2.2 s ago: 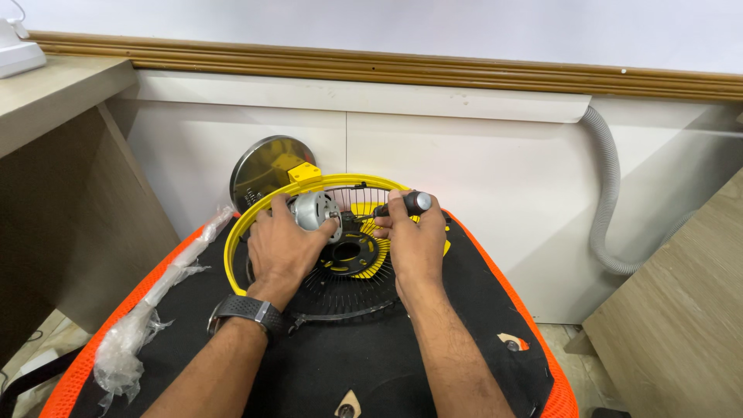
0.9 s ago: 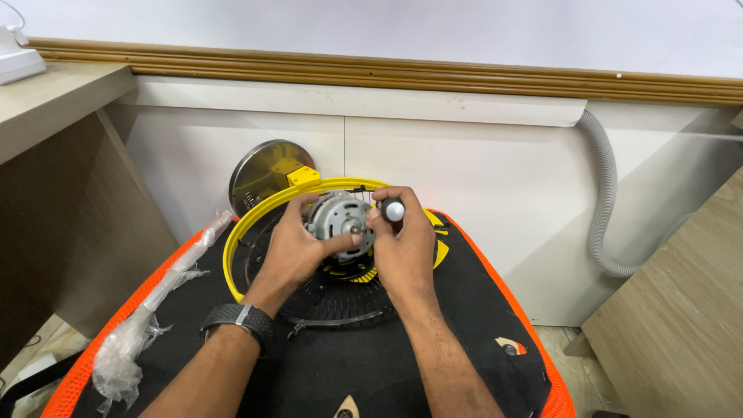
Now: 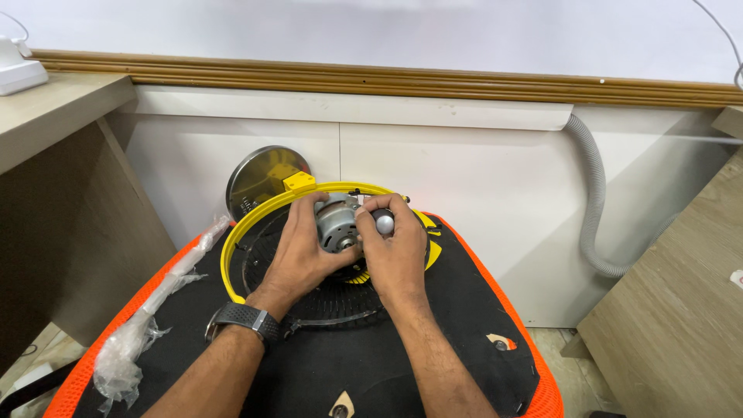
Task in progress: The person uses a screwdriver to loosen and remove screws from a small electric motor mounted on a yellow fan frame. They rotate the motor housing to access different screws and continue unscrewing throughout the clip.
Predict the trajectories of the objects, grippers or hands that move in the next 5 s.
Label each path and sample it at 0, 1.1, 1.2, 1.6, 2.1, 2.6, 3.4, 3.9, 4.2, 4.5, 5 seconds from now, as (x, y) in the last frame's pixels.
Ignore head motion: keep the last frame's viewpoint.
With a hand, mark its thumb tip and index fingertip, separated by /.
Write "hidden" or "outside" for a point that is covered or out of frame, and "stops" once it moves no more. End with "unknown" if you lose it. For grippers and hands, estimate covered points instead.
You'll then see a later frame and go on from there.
small silver electric motor: (338, 224) (318, 214) stops
black screwdriver with silver cap: (381, 221) (347, 247) (344, 241) (347, 210) (344, 197) (346, 191) (366, 195) (338, 197) (352, 195) (334, 191) (351, 188)
left hand: (358, 251)/(324, 195) (322, 226)/(293, 195) stops
right hand: (359, 214)/(365, 213) (330, 245)/(331, 234) (329, 251)/(328, 230) (311, 203)/(345, 188) (316, 200)/(343, 186) (327, 203)/(341, 180) (339, 199)/(365, 184) (319, 202)/(346, 181) (326, 208)/(333, 182) (316, 207)/(325, 174) (331, 201)/(336, 167)

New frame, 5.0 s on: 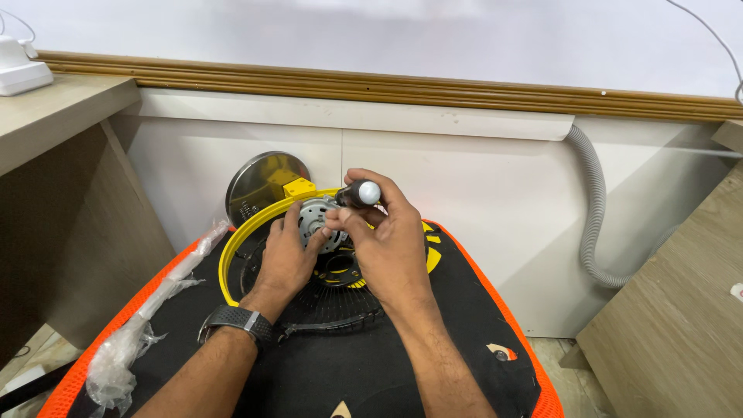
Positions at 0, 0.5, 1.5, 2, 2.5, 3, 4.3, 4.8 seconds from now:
black screwdriver with silver cap: (359, 195) (359, 195) (350, 205) (344, 207) (334, 197) (345, 199) (352, 204) (353, 207)
right hand: (338, 207)/(344, 174) (327, 204)/(335, 186) (324, 211)/(352, 189) (321, 221)/(338, 191) (325, 214)/(325, 179) (325, 216)/(329, 181) (339, 213)/(339, 181) (331, 219)/(341, 188)

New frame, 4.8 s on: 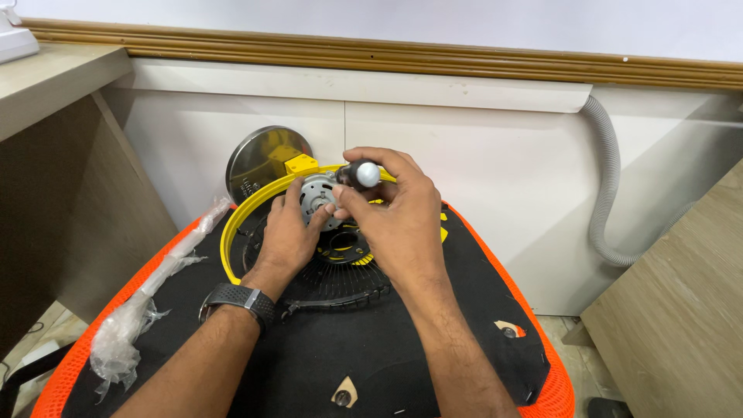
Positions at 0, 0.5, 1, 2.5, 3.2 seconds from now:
black screwdriver with silver cap: (358, 175) (375, 187) (383, 181) stops
right hand: (335, 188)/(345, 155) (344, 183)/(367, 157) (355, 181)/(384, 171) (371, 180)/(394, 168) (378, 187)/(399, 161)

